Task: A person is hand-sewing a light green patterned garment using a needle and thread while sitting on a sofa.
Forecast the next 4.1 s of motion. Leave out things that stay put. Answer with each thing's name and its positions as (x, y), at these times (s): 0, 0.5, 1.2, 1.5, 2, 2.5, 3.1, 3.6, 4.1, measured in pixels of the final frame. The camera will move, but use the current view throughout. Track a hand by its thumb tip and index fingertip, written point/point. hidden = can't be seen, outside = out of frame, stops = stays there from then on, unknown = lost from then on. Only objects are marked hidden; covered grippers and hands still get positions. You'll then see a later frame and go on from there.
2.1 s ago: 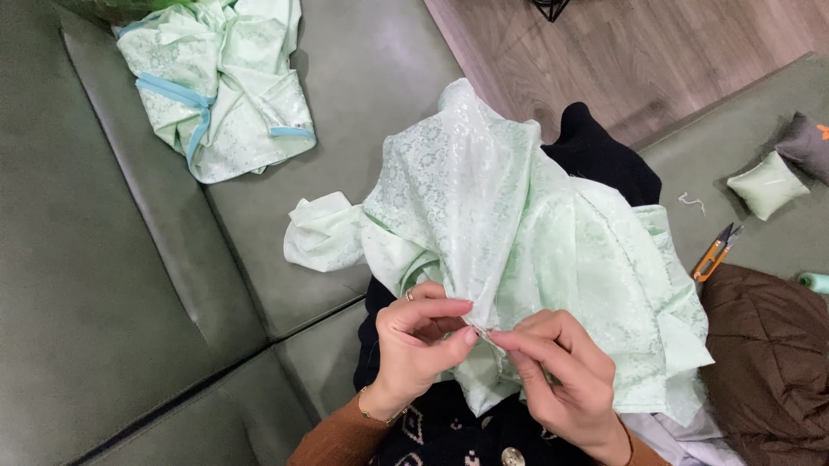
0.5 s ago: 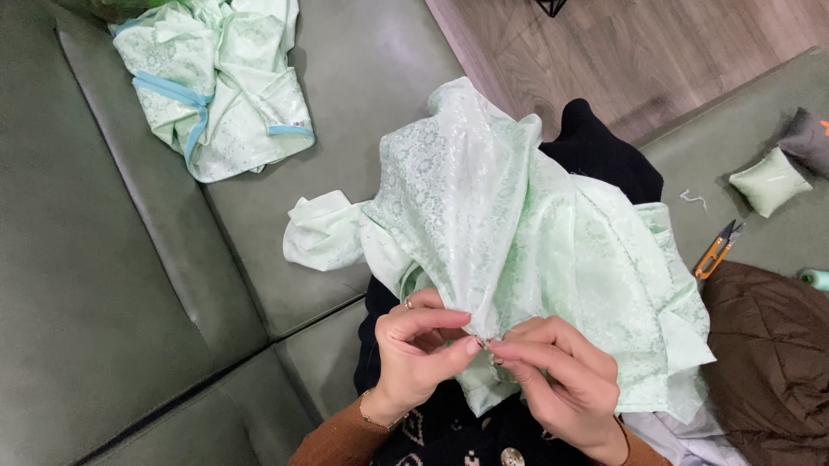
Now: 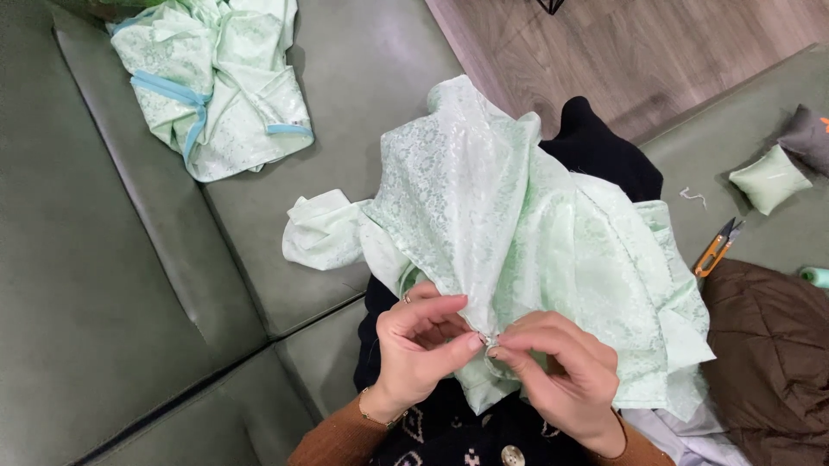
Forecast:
left hand: (480, 343)/(464, 302) (468, 329)/(459, 305) (472, 338)/(462, 310) (471, 338)/(460, 313) (471, 345)/(463, 312) (470, 340)/(457, 315) stops
right hand: (496, 345)/(502, 338) (508, 340)/(495, 332) (503, 347)/(493, 337) (502, 350)/(492, 339) (515, 349)/(488, 347) (505, 355)/(490, 342) (508, 353)/(491, 344) (500, 355)/(491, 345) (501, 359)/(489, 346)

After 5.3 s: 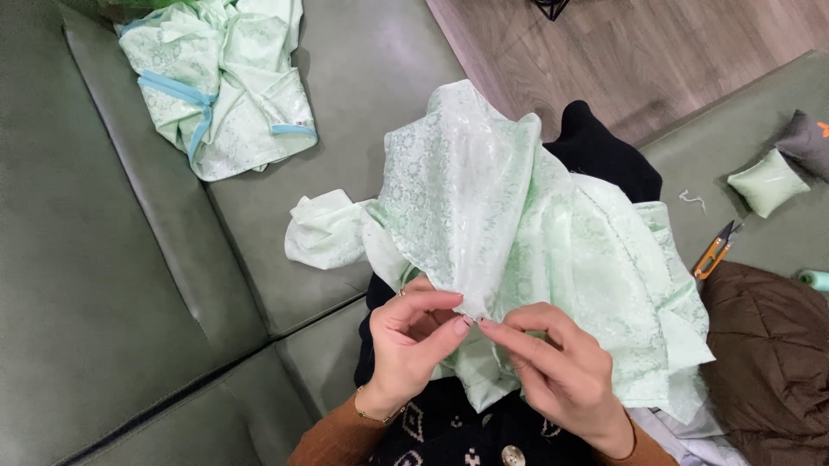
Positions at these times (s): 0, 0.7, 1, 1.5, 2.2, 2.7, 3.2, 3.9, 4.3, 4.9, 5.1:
sewing needle with thread: (475, 322) (477, 326) (475, 328) (474, 332) (475, 335) (479, 340) stops
left hand: (466, 323)/(458, 301) (467, 327)/(457, 302) (467, 328)/(456, 306) (466, 331)/(453, 307) (466, 331)/(454, 306) (470, 336)/(457, 313) (471, 344)/(461, 313) stops
right hand: (516, 333)/(488, 322) (512, 334)/(489, 325) (504, 342)/(488, 328) (502, 346)/(489, 333) (503, 348)/(489, 335) (503, 353)/(491, 341) (509, 348)/(492, 342) (501, 351)/(493, 345) stops

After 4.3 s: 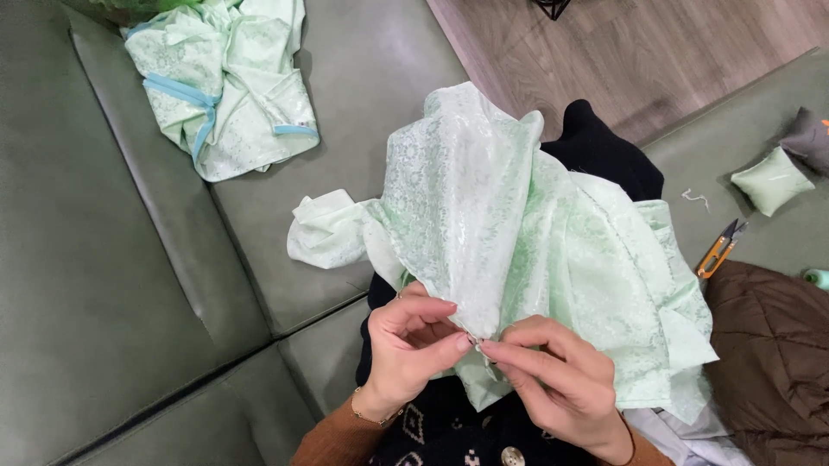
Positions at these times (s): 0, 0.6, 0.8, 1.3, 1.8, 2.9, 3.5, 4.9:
light green patterned garment without trim: (522, 245) (522, 245) (521, 246) (522, 245) (523, 243) (519, 247) (507, 259) (523, 261)
sewing needle with thread: (475, 342) (480, 344) (480, 341) (476, 334) (474, 337) (487, 314) (621, 220) hidden
left hand: (468, 341)/(453, 311) (470, 344)/(455, 317) (469, 341)/(456, 313) (463, 329)/(451, 309) (465, 332)/(451, 312) (487, 321)/(485, 294) (504, 339)/(511, 306) (510, 320)/(515, 303)
right hand: (503, 352)/(488, 340) (500, 350)/(491, 343) (498, 351)/(491, 339) (508, 346)/(492, 335) (501, 350)/(487, 338) (498, 321)/(508, 316) (615, 222)/(614, 232) (744, 290)/(758, 298)

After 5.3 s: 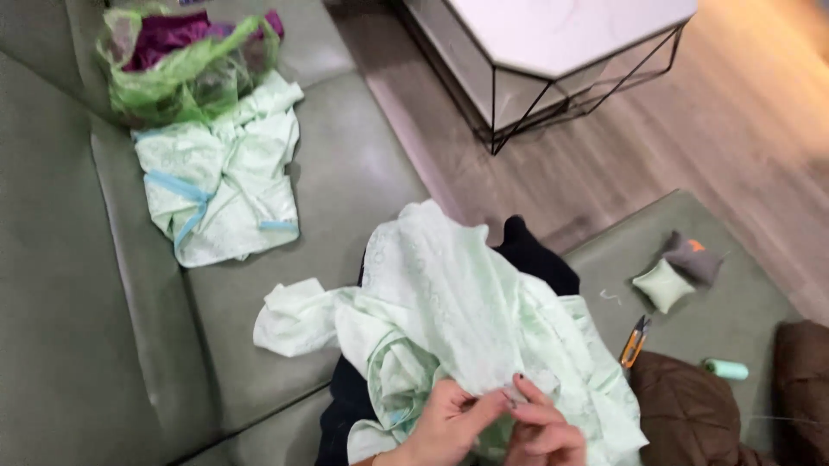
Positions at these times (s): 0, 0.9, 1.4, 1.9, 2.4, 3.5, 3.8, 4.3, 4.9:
light green patterned garment without trim: (477, 343) (498, 332) (509, 299) (518, 303) stops
sewing needle with thread: hidden hidden hidden (506, 384) (500, 384) (504, 400) (503, 401) (501, 403) (497, 396)
left hand: (506, 393)/(513, 405) (381, 227)/(380, 214) (498, 376)/(517, 353) (494, 381)/(484, 350) (493, 383)/(491, 359) (498, 399)/(495, 367) (496, 401)/(492, 365) (494, 404)/(488, 366) (487, 394)/(481, 365)
right hand: (555, 453)/(537, 452) (632, 421)/(616, 387) (616, 451)/(597, 413) (528, 397)/(520, 384) (521, 403)/(513, 383) (528, 411)/(516, 398) (520, 415)/(514, 401) stops

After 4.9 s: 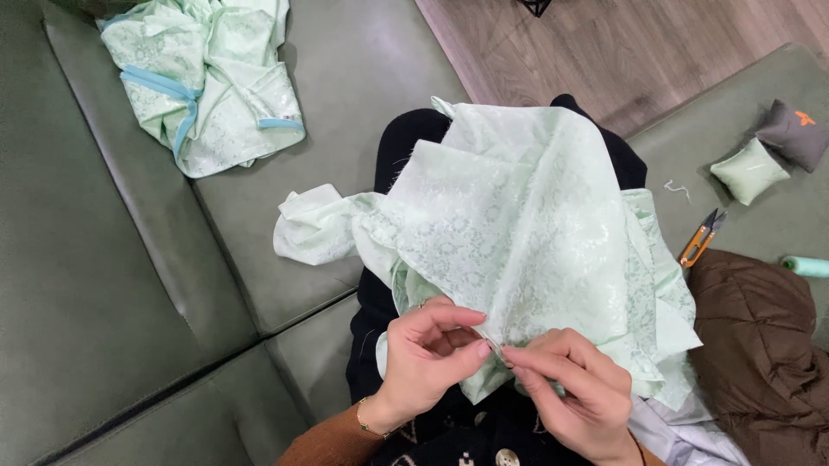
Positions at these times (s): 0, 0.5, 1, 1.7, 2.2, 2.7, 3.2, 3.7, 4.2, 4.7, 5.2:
sewing needle with thread: (497, 348) (494, 348) (499, 356) (498, 358) (498, 359) (497, 361) (500, 365) (503, 367) (495, 348) (490, 352) (490, 358)
left hand: (487, 348)/(481, 320) (486, 348)/(476, 324) (492, 356)/(485, 321) (490, 361)/(482, 326) (488, 360)/(479, 326) (487, 364)/(479, 328) (491, 367)/(479, 328) (496, 370)/(485, 321) (483, 347)/(479, 316) (479, 348)/(472, 316) (482, 356)/(476, 316)
right hand: (518, 362)/(511, 349) (513, 364)/(507, 348) (520, 366)/(510, 355) (528, 367)/(510, 356) (518, 373)/(508, 357) (513, 372)/(508, 360) (504, 377)/(509, 368) (509, 374)/(513, 370) (515, 362)/(508, 350) (515, 366)/(502, 355) (525, 362)/(502, 359)

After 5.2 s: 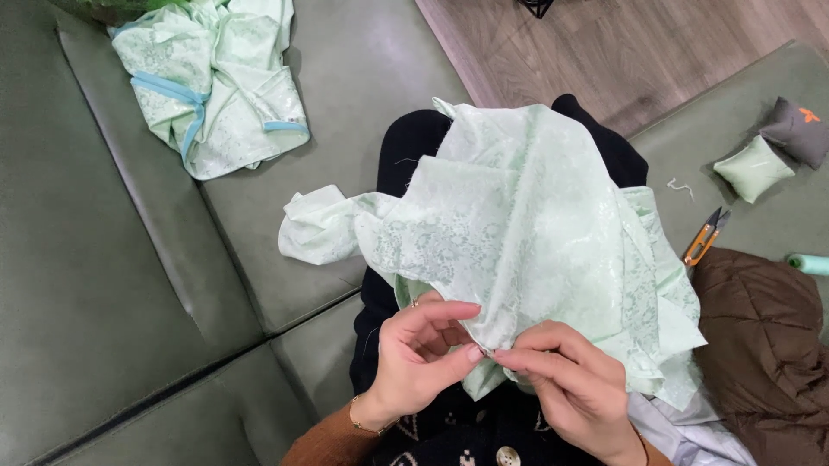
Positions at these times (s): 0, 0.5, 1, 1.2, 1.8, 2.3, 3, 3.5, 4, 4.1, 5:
sewing needle with thread: (488, 352) (489, 354) (490, 350) (485, 337) (484, 346) (484, 349) (483, 349) (483, 355) (481, 356) (482, 356) (495, 328)
left hand: (480, 351)/(475, 311) (481, 351)/(473, 314) (483, 350)/(470, 306) (474, 336)/(464, 313) (472, 346)/(464, 314) (472, 350)/(463, 317) (474, 351)/(464, 315) (475, 356)/(466, 320) (475, 359)/(464, 319) (476, 358)/(464, 320) (500, 335)/(502, 298)
right hand: (522, 356)/(499, 353) (506, 365)/(500, 355) (507, 355)/(502, 348) (508, 353)/(500, 339) (523, 350)/(503, 344) (504, 359)/(496, 346) (512, 364)/(498, 348) (507, 364)/(495, 353) (502, 362)/(493, 355) (499, 363)/(493, 355) (503, 334)/(514, 331)

